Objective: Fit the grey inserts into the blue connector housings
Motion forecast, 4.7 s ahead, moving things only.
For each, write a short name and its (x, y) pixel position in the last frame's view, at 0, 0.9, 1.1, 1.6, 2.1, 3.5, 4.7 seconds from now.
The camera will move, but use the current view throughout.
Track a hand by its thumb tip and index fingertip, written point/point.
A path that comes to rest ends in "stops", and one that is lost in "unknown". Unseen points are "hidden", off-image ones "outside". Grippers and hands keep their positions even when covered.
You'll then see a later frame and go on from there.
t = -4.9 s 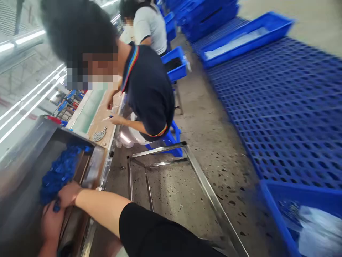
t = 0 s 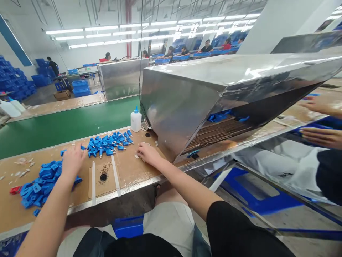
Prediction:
small grey insert: hidden (105, 174) (104, 176) (109, 160) (109, 153) hidden hidden
right hand: (139, 154)/(139, 155) (106, 173)/(105, 174) (106, 176)/(103, 177) (110, 161)/(108, 161) (110, 154)/(110, 155) (136, 147)/(137, 146) (103, 177)/(105, 178)

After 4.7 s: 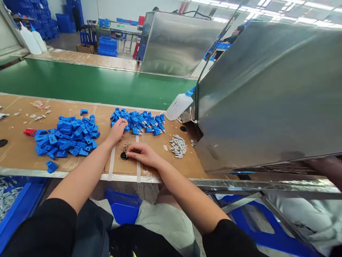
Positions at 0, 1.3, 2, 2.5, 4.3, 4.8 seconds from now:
white glue bottle with blue nozzle: (180, 105) (180, 105) (180, 105) (180, 105) (232, 193) (324, 221)
blue connector housing: (126, 127) (132, 133) (148, 138) hidden hidden hidden
small grey insert: (126, 153) (135, 134) (154, 141) hidden hidden hidden
left hand: (128, 123)/(127, 125) (132, 125)/(129, 133) (112, 114)/(105, 112) (95, 118)/(94, 115) unknown
right hand: (127, 153)/(127, 154) (136, 136)/(136, 143) (152, 139)/(153, 143) (176, 150)/(176, 147) (212, 190)/(220, 184) unknown

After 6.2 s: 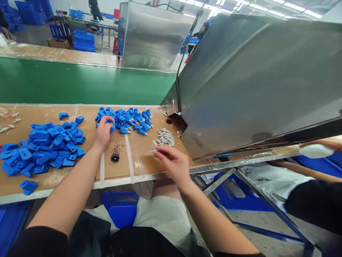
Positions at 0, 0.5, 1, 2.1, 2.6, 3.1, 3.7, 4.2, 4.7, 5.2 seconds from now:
blue connector housing: hidden hidden (112, 130) (122, 129) (123, 128) (124, 128) (121, 125) (94, 110) (30, 120) outside
small grey insert: (153, 151) (118, 155) (118, 132) (119, 133) (119, 132) (120, 132) (127, 128) (122, 131) (121, 128) (119, 130)
right hand: (157, 153)/(155, 150) (123, 154)/(116, 155) (122, 131)/(120, 131) (120, 134)/(121, 138) (121, 134)/(121, 139) (121, 133)/(122, 137) (130, 129)/(129, 138) (125, 131)/(124, 138) (123, 131)/(122, 137) (123, 132)/(121, 137)

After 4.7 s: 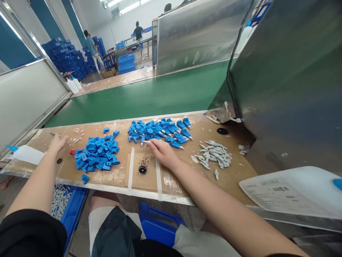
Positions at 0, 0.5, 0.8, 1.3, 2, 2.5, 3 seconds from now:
blue connector housing: (86, 139) (62, 144) (62, 144) (62, 144) hidden hidden hidden
small grey insert: (147, 141) (146, 143) (148, 141) (150, 136) (158, 131) (155, 133) (154, 134)
blue connector housing: hidden hidden (118, 144) (147, 145) (141, 135) (142, 134) (140, 140)
left hand: (72, 134)/(66, 131) (117, 152)/(117, 149) (124, 147)/(123, 146) (150, 151)/(148, 145) (144, 135)/(142, 134) (144, 130)/(141, 125) (146, 134)/(140, 134)
right hand: (149, 144)/(150, 150) (148, 145)/(148, 150) (150, 142)/(148, 148) (154, 136)/(151, 142) (159, 131)/(155, 137) (157, 133)/(154, 140) (156, 135)/(153, 142)

